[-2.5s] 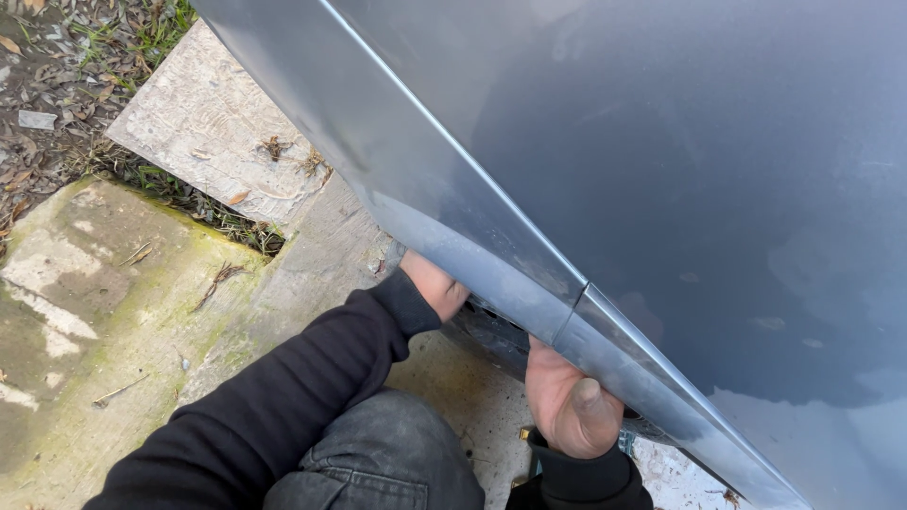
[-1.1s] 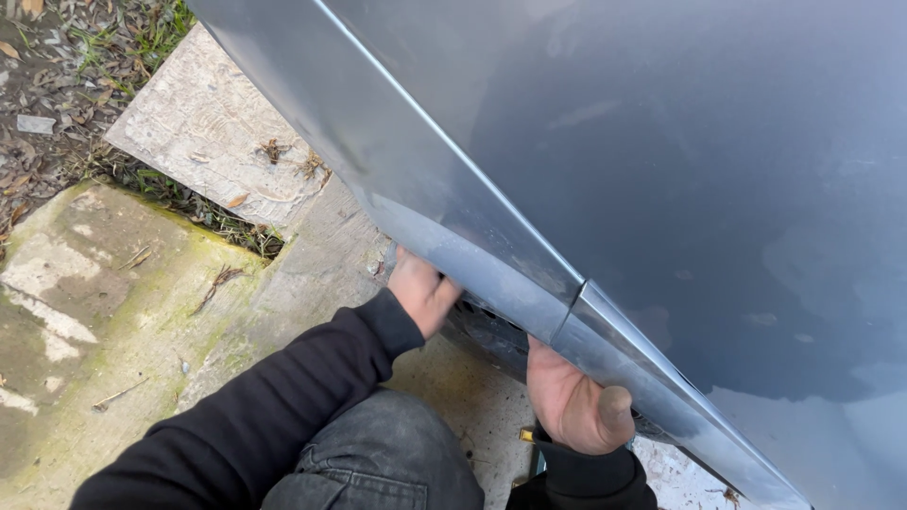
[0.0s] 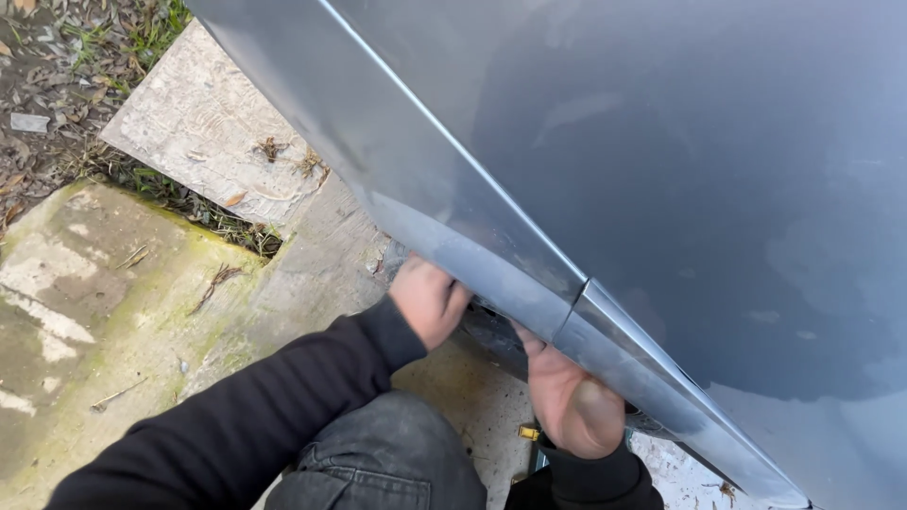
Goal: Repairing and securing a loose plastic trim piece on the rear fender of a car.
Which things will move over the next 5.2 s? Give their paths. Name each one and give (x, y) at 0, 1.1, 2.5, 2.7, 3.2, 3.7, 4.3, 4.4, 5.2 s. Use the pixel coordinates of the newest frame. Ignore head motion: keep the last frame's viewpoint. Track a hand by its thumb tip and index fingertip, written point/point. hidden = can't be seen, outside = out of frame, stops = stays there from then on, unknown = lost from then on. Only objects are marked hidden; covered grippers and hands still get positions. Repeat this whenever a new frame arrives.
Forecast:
small ratchet wrench with green and red handle: hidden (429, 358) (481, 308) (470, 306) (458, 283) (446, 276) (432, 269) (437, 270) hidden
left hand: (465, 280)/(473, 269) (413, 332)/(418, 337) (467, 326)/(471, 316) (485, 315)/(493, 303) (485, 294)/(490, 293) (484, 296)/(489, 287) (468, 269)/(458, 256) (473, 271)/(451, 262) (461, 267)/(473, 265)
right hand: (593, 390)/(591, 317) (421, 364)/(420, 361) (531, 339)/(531, 310) (554, 352)/(562, 312) (584, 378)/(601, 321) (578, 361)/(599, 311) (603, 380)/(597, 324) stops

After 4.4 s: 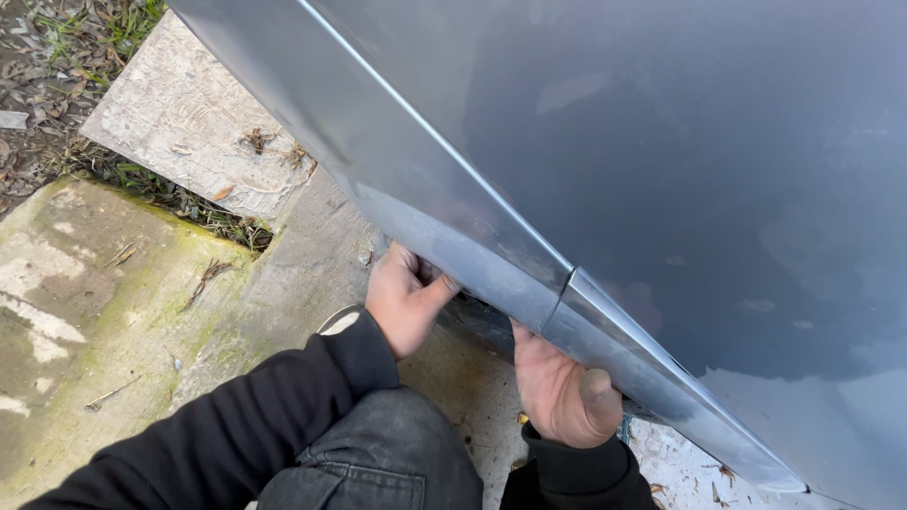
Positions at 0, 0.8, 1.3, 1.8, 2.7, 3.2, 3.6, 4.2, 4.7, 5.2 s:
left hand: (464, 271)/(442, 262) (453, 266)/(464, 263) (459, 263)/(468, 257) (463, 258)/(466, 259) (463, 262)/(469, 260) (466, 262)/(472, 260) (464, 260)/(470, 262) (472, 265)/(478, 259) (472, 265)/(477, 260) (482, 261)/(485, 259)
right hand: (597, 378)/(589, 318) (599, 378)/(590, 317) (585, 377)/(596, 308) (595, 378)/(594, 309) (609, 381)/(593, 315) (605, 382)/(595, 314) (606, 382)/(594, 318) (605, 385)/(590, 315) (617, 390)/(600, 313) (646, 402)/(607, 313)

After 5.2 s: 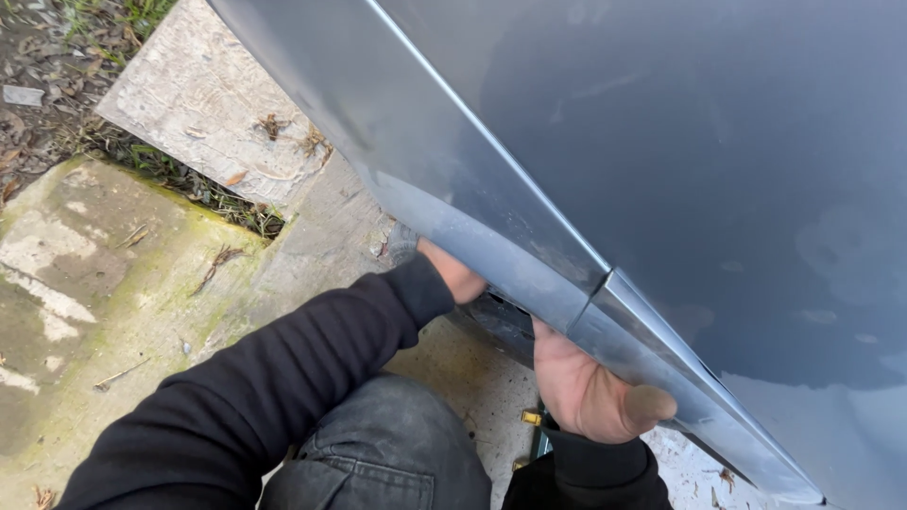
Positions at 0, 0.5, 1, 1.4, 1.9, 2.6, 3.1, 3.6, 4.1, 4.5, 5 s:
left hand: (493, 255)/(496, 253) (477, 262)/(485, 255) (500, 254)/(500, 250) (492, 254)/(491, 254) (491, 254)/(496, 250) (474, 267)/(482, 259) (489, 258)/(496, 249) (487, 280)/(485, 262) (496, 259)/(499, 252) (484, 262)/(490, 256) (492, 274)/(494, 266)
right hand: (667, 407)/(629, 314) (669, 391)/(631, 295) (660, 398)/(614, 307) (655, 396)/(619, 314) (654, 390)/(618, 308) (649, 384)/(604, 294) (645, 382)/(607, 294) (641, 393)/(600, 304) (620, 382)/(597, 305) (639, 388)/(603, 301) (636, 390)/(609, 314)

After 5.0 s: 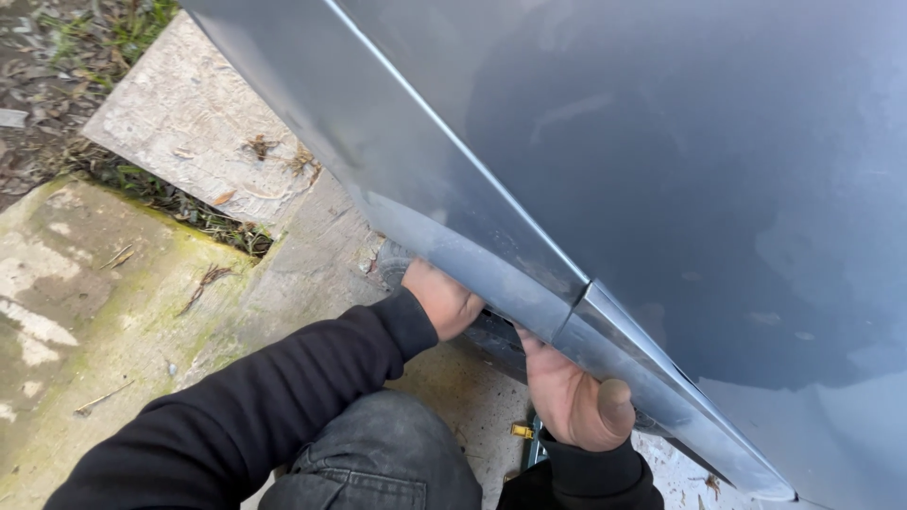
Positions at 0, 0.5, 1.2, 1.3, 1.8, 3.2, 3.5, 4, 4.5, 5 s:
small ratchet wrench with green and red handle: hidden (445, 291) (499, 345) (517, 386) outside outside outside (529, 315) (507, 263) (499, 248)
left hand: (483, 283)/(484, 275) (477, 293)/(473, 276) (486, 400)/(456, 402) (500, 439)/(466, 420) outside outside outside (487, 300)/(493, 298) (477, 249)/(484, 249) (476, 234)/(480, 240)
right hand: (620, 388)/(593, 317) (582, 377)/(581, 317) (512, 366)/(484, 336) (524, 391)/(491, 367) outside outside outside (577, 354)/(569, 344) (577, 315)/(579, 273) (586, 291)/(587, 264)

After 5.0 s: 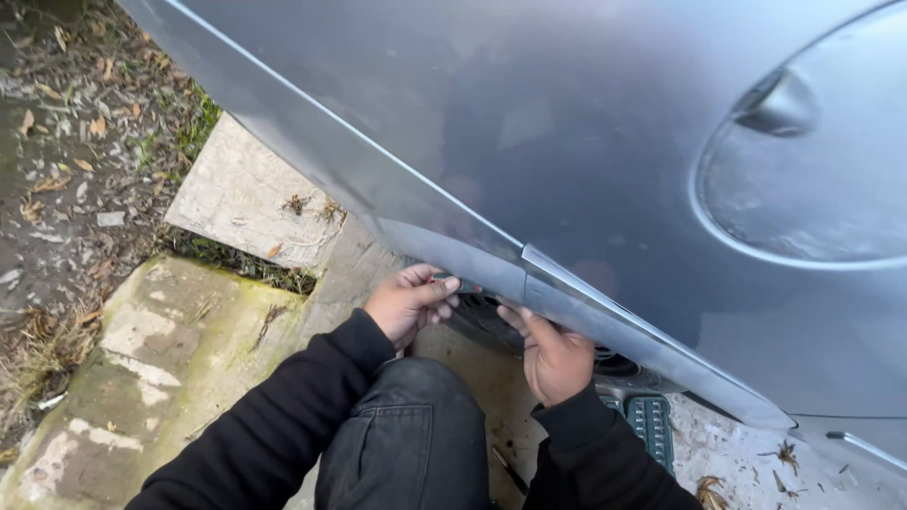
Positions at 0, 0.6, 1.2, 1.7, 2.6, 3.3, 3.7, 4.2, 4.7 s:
small ratchet wrench with green and red handle: (468, 286) (465, 281) (378, 355) (364, 368) (452, 280) hidden hidden hidden hidden
left hand: (447, 279)/(453, 283) (454, 266)/(461, 269) (342, 364)/(349, 358) (318, 391)/(330, 376) (427, 289)/(433, 278) (449, 292)/(450, 284) stops
right hand: (534, 309)/(530, 287) (548, 298)/(555, 269) (476, 390)/(522, 347) (489, 389)/(535, 354) (550, 300)/(567, 275) (532, 305)/(542, 280) (529, 302)/(545, 280) (534, 305)/(548, 278) (539, 306)/(547, 282)

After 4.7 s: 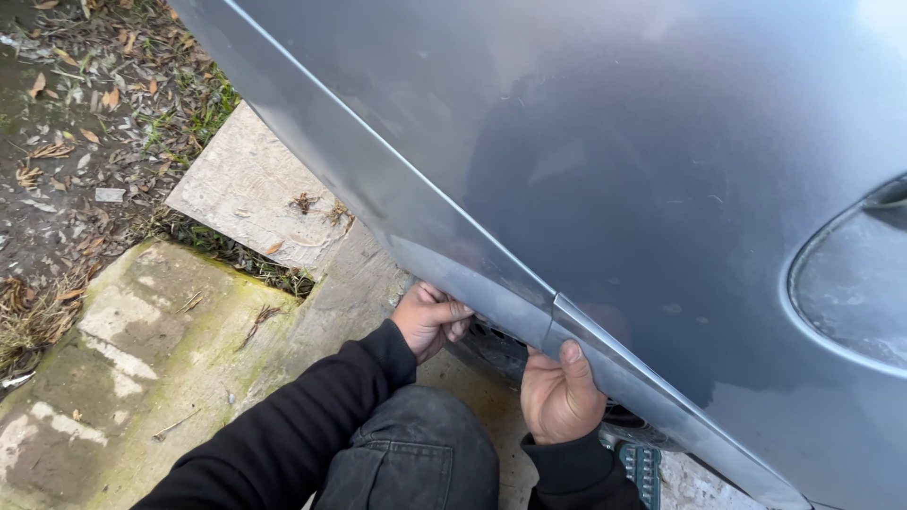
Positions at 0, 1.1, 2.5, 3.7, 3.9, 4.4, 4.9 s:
left hand: (468, 305)/(467, 306) (472, 308)/(473, 301) (471, 284)/(473, 283) (480, 282)/(483, 279) (478, 278)/(483, 272) (489, 281)/(492, 278) (484, 284)/(490, 279)
right hand: (569, 343)/(580, 317) (570, 344)/(579, 320) (573, 342)/(586, 314) (575, 351)/(583, 317) (567, 354)/(575, 310) (568, 351)/(584, 311) (579, 363)/(583, 308)

